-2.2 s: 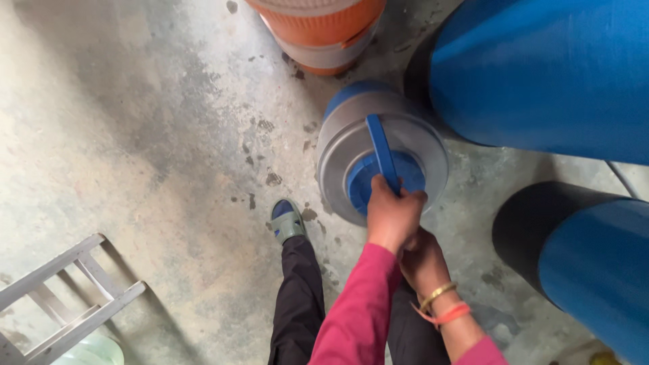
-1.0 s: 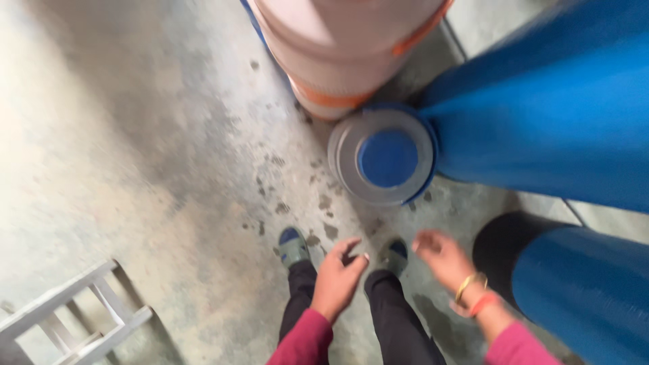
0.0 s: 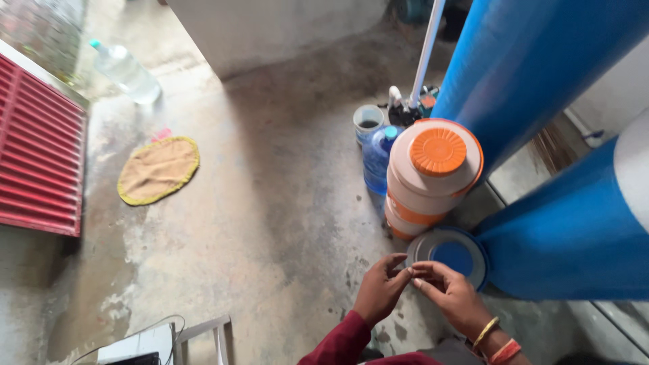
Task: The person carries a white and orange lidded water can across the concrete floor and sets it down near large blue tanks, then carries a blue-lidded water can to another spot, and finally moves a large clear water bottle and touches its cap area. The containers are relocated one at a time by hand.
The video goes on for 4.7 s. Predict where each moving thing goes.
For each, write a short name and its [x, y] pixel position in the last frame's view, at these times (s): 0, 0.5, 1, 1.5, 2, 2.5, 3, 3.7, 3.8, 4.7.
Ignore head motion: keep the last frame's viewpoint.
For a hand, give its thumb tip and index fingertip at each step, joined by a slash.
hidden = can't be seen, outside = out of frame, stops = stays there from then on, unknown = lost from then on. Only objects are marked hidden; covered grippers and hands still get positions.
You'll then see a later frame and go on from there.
left hand: [408, 269]/[405, 255] [462, 256]/[463, 249] [438, 279]/[413, 262] outside/[357, 345] outside outside outside outside outside outside
right hand: [417, 283]/[412, 269] [471, 269]/[456, 255] [428, 267]/[408, 272] [377, 336]/[358, 346] outside outside outside outside outside outside

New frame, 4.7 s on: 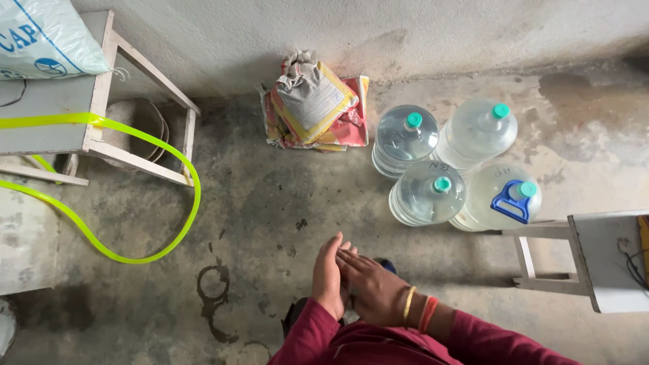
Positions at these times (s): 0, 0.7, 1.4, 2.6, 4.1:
large clear water bottle with teal cap: [405, 139] [405, 139] [405, 139] [396, 143] [332, 196]
left hand: [334, 240]/[341, 238] [297, 199]/[305, 178] [308, 204]/[315, 193] [349, 244]/[348, 245] [329, 231]/[328, 230]
right hand: [356, 300]/[336, 255] [320, 251]/[326, 232] [354, 215]/[360, 210] [385, 133]/[407, 141] [332, 214]/[328, 219]

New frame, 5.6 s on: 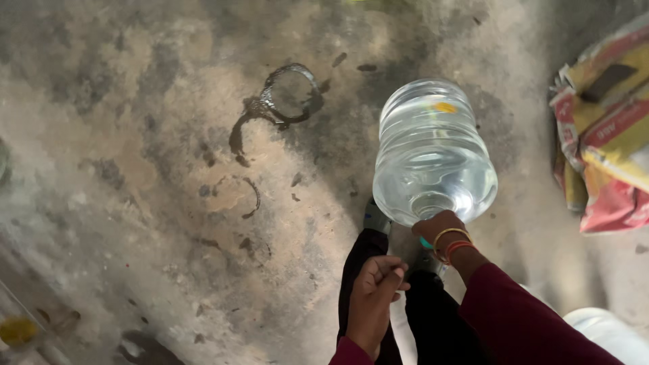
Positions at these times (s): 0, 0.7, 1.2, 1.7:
large clear water bottle with teal cap: [433, 157] [344, 102] [333, 89] [337, 95]
left hand: [396, 271]/[400, 264] [359, 224]/[362, 217] [361, 150]/[355, 103] [384, 117]/[367, 105]
right hand: [411, 224]/[425, 228] [343, 120]/[324, 101] [371, 130]/[371, 71] [350, 104]/[365, 68]

